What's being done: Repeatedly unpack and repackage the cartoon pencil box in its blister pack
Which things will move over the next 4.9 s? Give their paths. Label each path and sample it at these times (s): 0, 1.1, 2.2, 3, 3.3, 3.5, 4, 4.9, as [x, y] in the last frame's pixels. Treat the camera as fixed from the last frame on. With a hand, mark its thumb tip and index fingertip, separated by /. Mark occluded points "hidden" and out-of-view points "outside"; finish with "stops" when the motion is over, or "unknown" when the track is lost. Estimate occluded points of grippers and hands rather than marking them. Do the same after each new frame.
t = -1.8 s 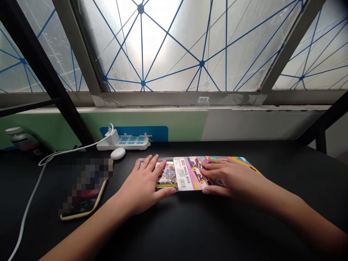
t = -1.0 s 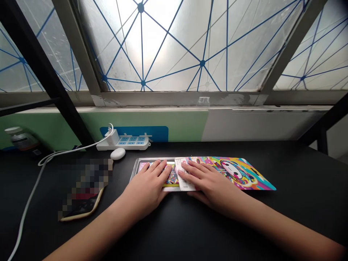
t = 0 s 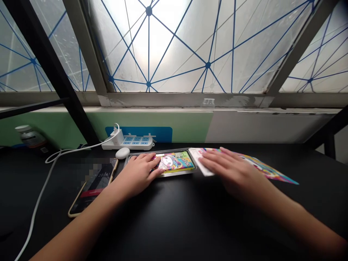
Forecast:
colorful cartoon backing card: [239, 166] [175, 202] [175, 201] [174, 191] stops
clear plastic blister tray: [164, 163] [172, 164] [170, 164] stops
green cartoon pencil box: [166, 162] [170, 163] [169, 163] [167, 163] [170, 161] [177, 179] [179, 213] [179, 218]
left hand: [162, 169]/[162, 159] [165, 171]/[167, 159] [171, 171]/[172, 171] [160, 164]/[158, 150] [154, 164]/[153, 149] [151, 188]/[160, 176] [143, 237]/[145, 193] [139, 232]/[131, 194]
right hand: [222, 170]/[197, 163] [147, 237]/[138, 213] [152, 217]/[154, 216] [181, 167]/[182, 155] [189, 163]/[187, 154] [212, 181]/[203, 171] [215, 242]/[204, 203] [230, 198]/[211, 192]

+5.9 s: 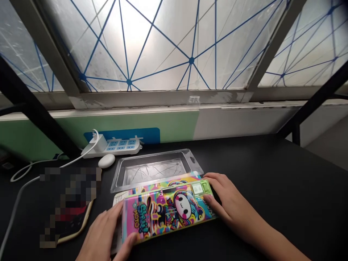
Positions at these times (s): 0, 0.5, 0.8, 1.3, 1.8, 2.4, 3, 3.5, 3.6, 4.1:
colorful cartoon backing card: [162, 190] [162, 190] [162, 190] [162, 190] [162, 190] [162, 190] [162, 190] [162, 190] [162, 190] [165, 206]
green cartoon pencil box: [169, 210] [163, 212] [162, 214] [157, 212] [162, 215] [163, 213] [167, 175] [157, 165] [156, 166] [154, 167]
left hand: [127, 231]/[125, 202] [126, 238]/[121, 202] [127, 242]/[117, 200] [122, 237]/[118, 199] [120, 245]/[120, 202] outside/[116, 199] [141, 196]/[129, 162] [136, 179]/[127, 160] [135, 178]/[128, 162] [163, 171]/[158, 157]
right hand: [204, 194]/[200, 185] [193, 195]/[188, 187] [159, 203]/[160, 194] [154, 202]/[157, 193] outside/[199, 218] [212, 213]/[203, 190] [206, 184]/[202, 164] [184, 169]/[181, 155] [184, 169]/[180, 157] [168, 225]/[158, 204]

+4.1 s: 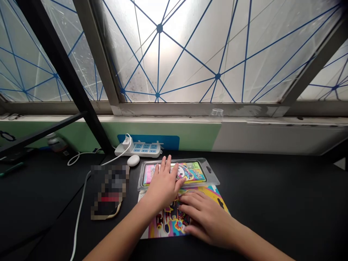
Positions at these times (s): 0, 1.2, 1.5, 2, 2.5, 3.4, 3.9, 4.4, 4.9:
colorful cartoon backing card: [184, 210] [229, 195] [233, 194] [238, 196] [249, 193] [241, 200] [232, 195] [193, 192] [195, 192]
clear plastic blister tray: [177, 174] [165, 179] [164, 183] [167, 187] [167, 187] [182, 193] [179, 194] hidden hidden
green cartoon pencil box: [175, 173] [164, 178] [162, 182] [166, 185] [167, 185] [182, 192] [179, 192] hidden hidden
left hand: [183, 178]/[178, 164] [168, 178]/[170, 171] [170, 181]/[170, 177] [176, 185]/[178, 174] [176, 186]/[179, 174] [176, 176]/[179, 171] [144, 161]/[156, 157] [156, 169]/[153, 156] [161, 171]/[156, 157]
right hand: [186, 227]/[178, 207] [215, 176]/[223, 184] [220, 173]/[227, 182] [208, 177]/[211, 178] [218, 176]/[221, 176] [209, 179]/[212, 182] [203, 190]/[201, 173] [178, 186]/[179, 172] [199, 180]/[198, 178]

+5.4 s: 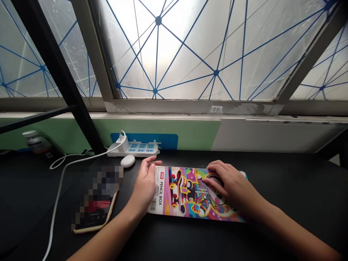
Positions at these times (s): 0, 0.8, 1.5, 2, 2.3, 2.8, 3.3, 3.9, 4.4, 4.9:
colorful cartoon backing card: [198, 193] [194, 204] [188, 205] [195, 201] [195, 177] [191, 186] [186, 192] [190, 192] [204, 196] [218, 197]
clear plastic blister tray: hidden [190, 194] [188, 194] [194, 192] [194, 188] [190, 199] hidden hidden [184, 194] [179, 192]
green cartoon pencil box: hidden [188, 193] [187, 190] [193, 190] [194, 189] [190, 198] hidden hidden hidden [177, 193]
left hand: [155, 163]/[156, 160] [174, 185]/[176, 181] [178, 208]/[180, 176] [182, 210]/[187, 173] [180, 207]/[187, 169] [176, 201]/[178, 191] [187, 218]/[180, 176] [188, 213]/[175, 174] [189, 215]/[176, 174] [190, 216]/[179, 176]
right hand: [204, 178]/[206, 173] [202, 208]/[192, 198] [197, 202]/[194, 178] [204, 202]/[202, 174] [200, 204]/[202, 173] [204, 198]/[196, 191] [191, 220]/[180, 193] [200, 235]/[183, 195] [208, 229]/[197, 195] unknown

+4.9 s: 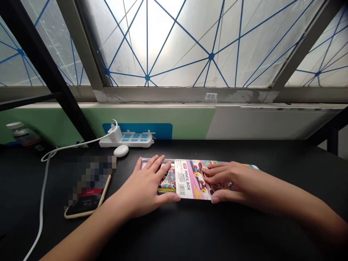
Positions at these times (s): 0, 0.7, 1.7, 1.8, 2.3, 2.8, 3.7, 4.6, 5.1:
colorful cartoon backing card: [209, 179] [228, 179] [265, 155] [267, 159] [191, 223] [188, 202] [184, 200] [181, 202] [180, 202]
clear plastic blister tray: [171, 177] [166, 174] [156, 167] [158, 166] [172, 163] [174, 163] [177, 164] [173, 166] [173, 166]
green cartoon pencil box: [170, 178] [168, 175] [161, 165] [161, 164] [172, 161] [173, 161] [176, 163] stops
left hand: [181, 197]/[172, 162] [179, 191]/[174, 163] [161, 167]/[162, 155] [160, 167]/[162, 155] [165, 167]/[166, 158] [165, 173]/[163, 156] [164, 170]/[164, 158] stops

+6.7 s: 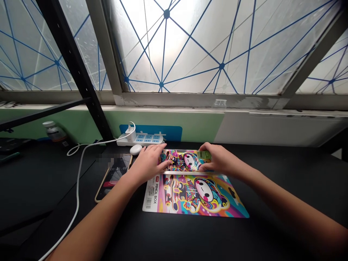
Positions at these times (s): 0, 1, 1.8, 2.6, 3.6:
green cartoon pencil box: [183, 160] [194, 205] [205, 215] [205, 207] [192, 201]
left hand: [170, 162]/[168, 146] [169, 224]/[163, 188] [167, 226]/[155, 180] [166, 212]/[164, 192] [168, 217]/[154, 178]
right hand: [199, 168]/[200, 153] [235, 224]/[225, 210] [242, 182]/[225, 181] [236, 212]/[228, 193] [201, 192]/[197, 185]

